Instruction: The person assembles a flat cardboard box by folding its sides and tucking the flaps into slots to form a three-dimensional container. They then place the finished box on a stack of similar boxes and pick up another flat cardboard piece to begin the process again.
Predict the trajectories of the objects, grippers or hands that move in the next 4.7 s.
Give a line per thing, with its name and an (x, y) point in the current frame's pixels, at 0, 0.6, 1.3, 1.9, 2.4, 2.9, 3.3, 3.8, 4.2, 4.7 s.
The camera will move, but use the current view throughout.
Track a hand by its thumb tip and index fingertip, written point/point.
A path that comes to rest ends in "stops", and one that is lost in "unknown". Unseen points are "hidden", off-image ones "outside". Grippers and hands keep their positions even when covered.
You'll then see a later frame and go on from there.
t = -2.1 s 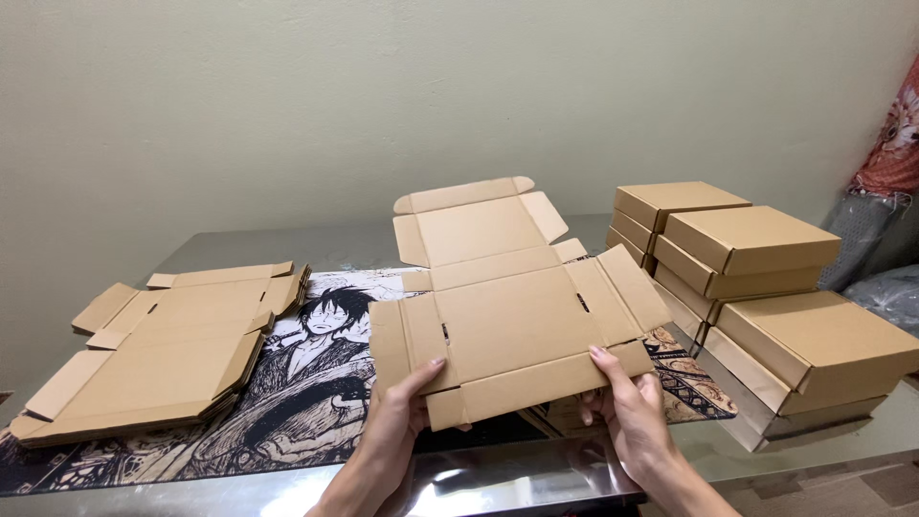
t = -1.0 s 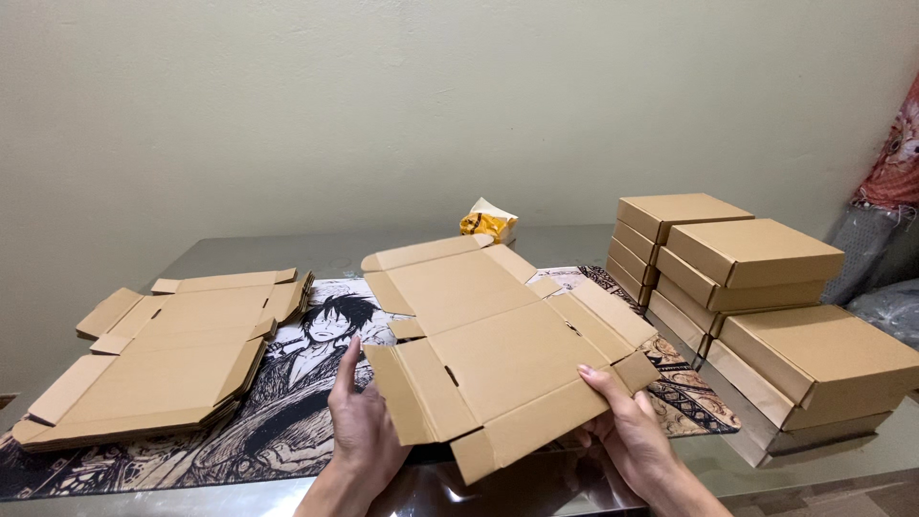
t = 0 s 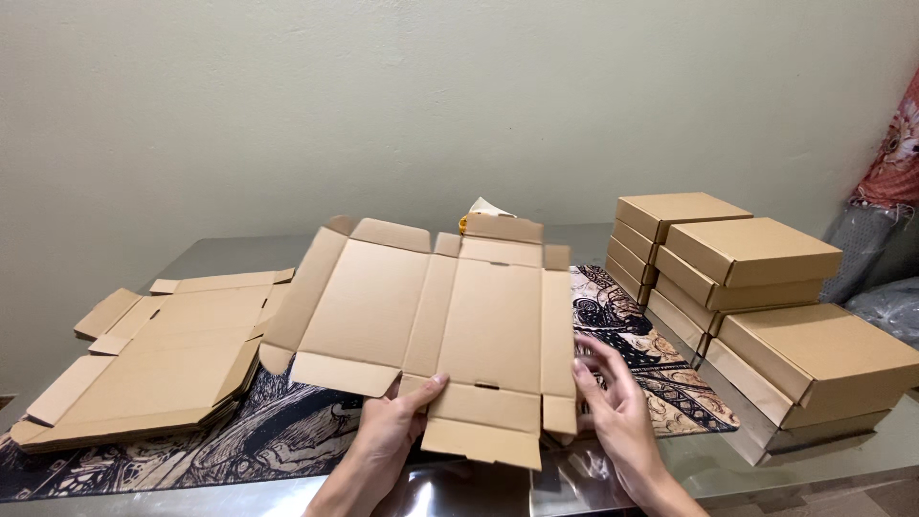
left hand: (445, 385)/(446, 381) (432, 380)/(435, 374) (437, 385)/(446, 381) (438, 376)/(448, 377) (438, 372)/(442, 364) (419, 359)/(416, 354) (422, 358)/(425, 361) (416, 352)/(438, 365) (406, 355)/(406, 347) (410, 354)/(437, 355)
right hand: (577, 376)/(578, 341) (552, 404)/(549, 357) (578, 370)/(561, 349) (582, 373)/(565, 351) (592, 368)/(577, 344) (575, 379)/(578, 333) (575, 379)/(576, 336) (576, 380)/(575, 337) (574, 385)/(575, 331) (530, 428)/(516, 402)

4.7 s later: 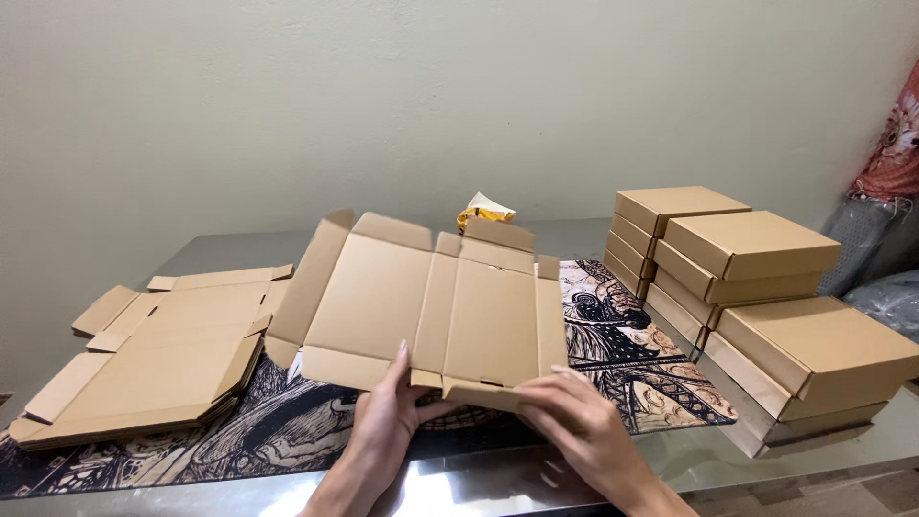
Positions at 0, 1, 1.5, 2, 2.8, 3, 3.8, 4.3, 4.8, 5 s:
brown cardboard mailer box: (441, 316) (455, 316) (463, 318) (476, 344) (470, 326) (479, 332) (523, 367) (519, 377) (508, 366) (491, 354)
left hand: (408, 350)/(435, 351) (420, 357)/(430, 347) (425, 355)/(437, 352) (426, 362)/(433, 374) (447, 379)/(444, 359) (434, 381)/(429, 372) (438, 419)/(434, 421) (439, 425)/(439, 401) (438, 416)/(425, 391) (433, 407)/(422, 384)
right hand: (529, 423)/(515, 397) (519, 426)/(510, 400) (521, 426)/(514, 414) (607, 359)/(635, 332) (592, 372)/(610, 356) (660, 344)/(632, 360) (690, 390)/(652, 383) (601, 360)/(563, 374) (605, 365)/(589, 375) (593, 361)/(564, 372)

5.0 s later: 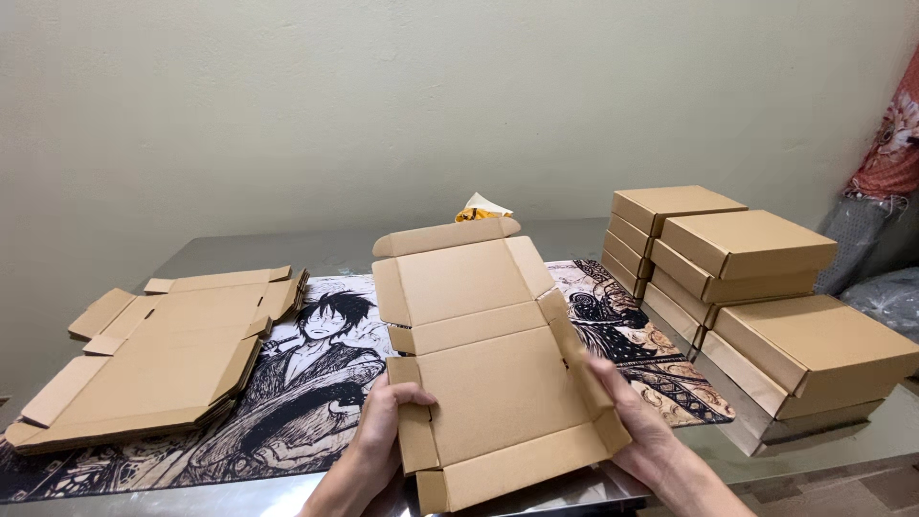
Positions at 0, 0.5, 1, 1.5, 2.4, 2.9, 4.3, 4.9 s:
brown cardboard mailer box: (488, 353) (488, 347) (492, 341) (473, 321) (483, 306) (482, 317) (521, 363) (519, 381)
left hand: (430, 406)/(420, 383) (434, 407)/(426, 383) (440, 412)/(432, 388) (425, 390)/(426, 380) (418, 380)/(419, 377) (428, 352)/(426, 330) (445, 356)/(450, 321) (441, 357)/(443, 328)
right hand: (590, 360)/(562, 370) (568, 379)/(559, 353) (585, 377)/(569, 347) (574, 363)/(562, 332) (577, 381)/(574, 338) (570, 392)/(557, 353) (609, 340)/(588, 313) (605, 348)/(586, 334)

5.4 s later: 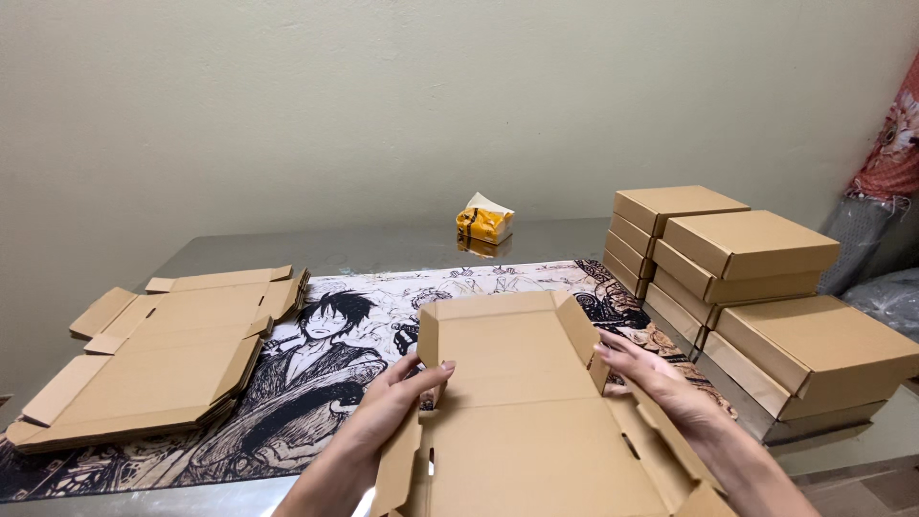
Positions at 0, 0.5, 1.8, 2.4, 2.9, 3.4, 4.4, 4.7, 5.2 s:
brown cardboard mailer box: (518, 419) (538, 428) (523, 443) (509, 452) (522, 438) (497, 347) (462, 307) stops
left hand: (452, 375)/(452, 360) (462, 376)/(462, 383) (443, 378)/(436, 358) (437, 384)/(437, 356) (435, 381)/(446, 385) (402, 366)/(394, 368) (399, 358)/(408, 354) (402, 356)/(415, 337) (443, 377)/(473, 373)
right hand: (603, 355)/(592, 338) (599, 328)/(576, 318) (579, 374)/(564, 354) (585, 393)/(557, 352) (597, 368)/(572, 337) (638, 354)/(617, 338) (589, 364)/(603, 317) (594, 359)/(601, 317) (568, 376)/(584, 325)

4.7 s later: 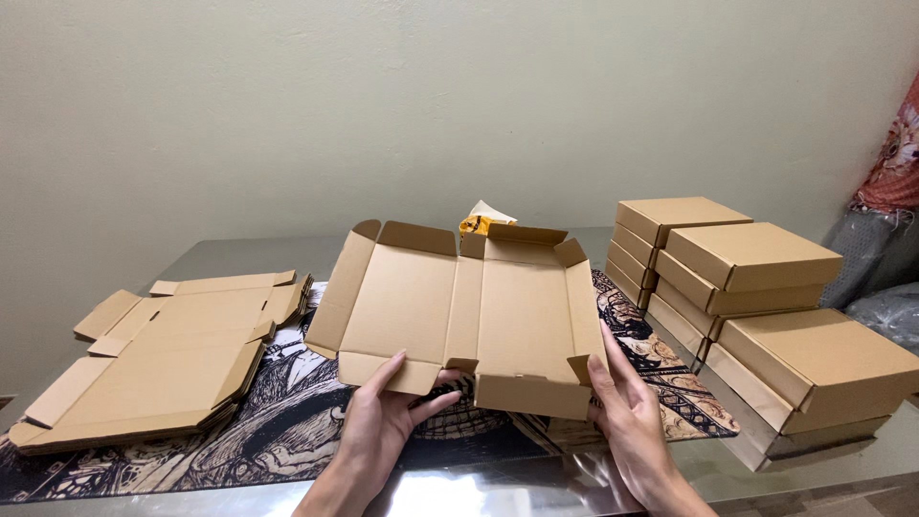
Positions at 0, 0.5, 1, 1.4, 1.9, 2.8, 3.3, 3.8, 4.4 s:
brown cardboard mailer box: (468, 316) (468, 313) (462, 313) (465, 314) (473, 309) (472, 300) (495, 304) (515, 344) (496, 339)
left hand: (405, 363)/(418, 344) (445, 384)/(475, 381) (456, 389)/(463, 392) (459, 385)/(445, 368) (462, 392)/(458, 399) (451, 388)/(456, 367) (470, 397)/(471, 371) (488, 407)/(483, 381) (485, 414)/(479, 408)
right hand: (596, 369)/(603, 327) (570, 386)/(586, 335) (567, 391)/(580, 337) (564, 393)/(575, 340) (561, 397)/(568, 342) (541, 420)/(566, 339) (561, 394)/(589, 333) (530, 411)/(546, 369) (518, 426)/(543, 373)

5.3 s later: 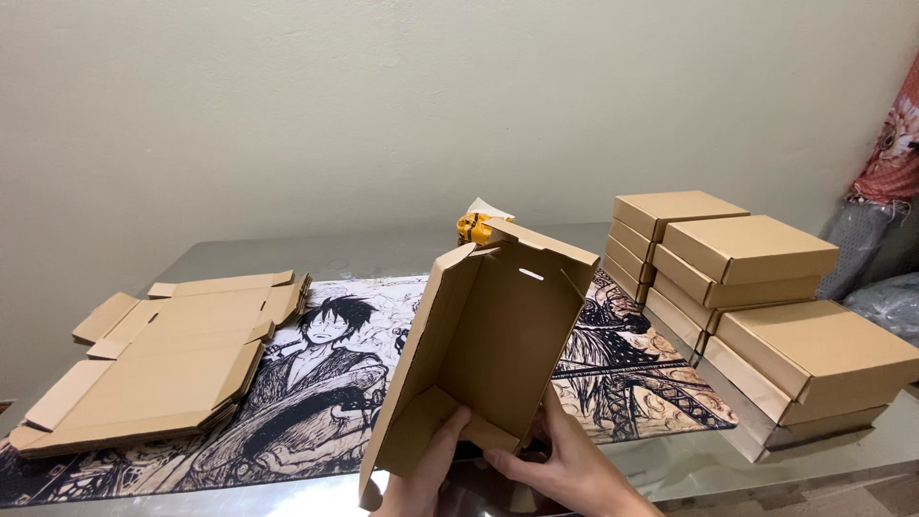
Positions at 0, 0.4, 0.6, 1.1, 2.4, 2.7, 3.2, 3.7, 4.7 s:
brown cardboard mailer box: (474, 350) (491, 314) (492, 314) (485, 310) (523, 386) (531, 389) (534, 387) (542, 339) (554, 315)
left hand: (467, 409)/(445, 390) (481, 390)/(482, 390) (479, 390)/(466, 374) (458, 380)/(453, 382) (440, 376)/(459, 377) (450, 378)/(464, 383) (451, 379)/(466, 382) (409, 359)/(448, 353) (468, 402)/(481, 377)
right hand: (490, 457)/(502, 384) (516, 417)/(516, 407) (514, 418)/(516, 409) (517, 445)/(502, 398) (628, 419)/(593, 387) (613, 419)/(601, 390) (617, 411)/(586, 385) (608, 395)/(615, 383) (578, 376)/(554, 360)

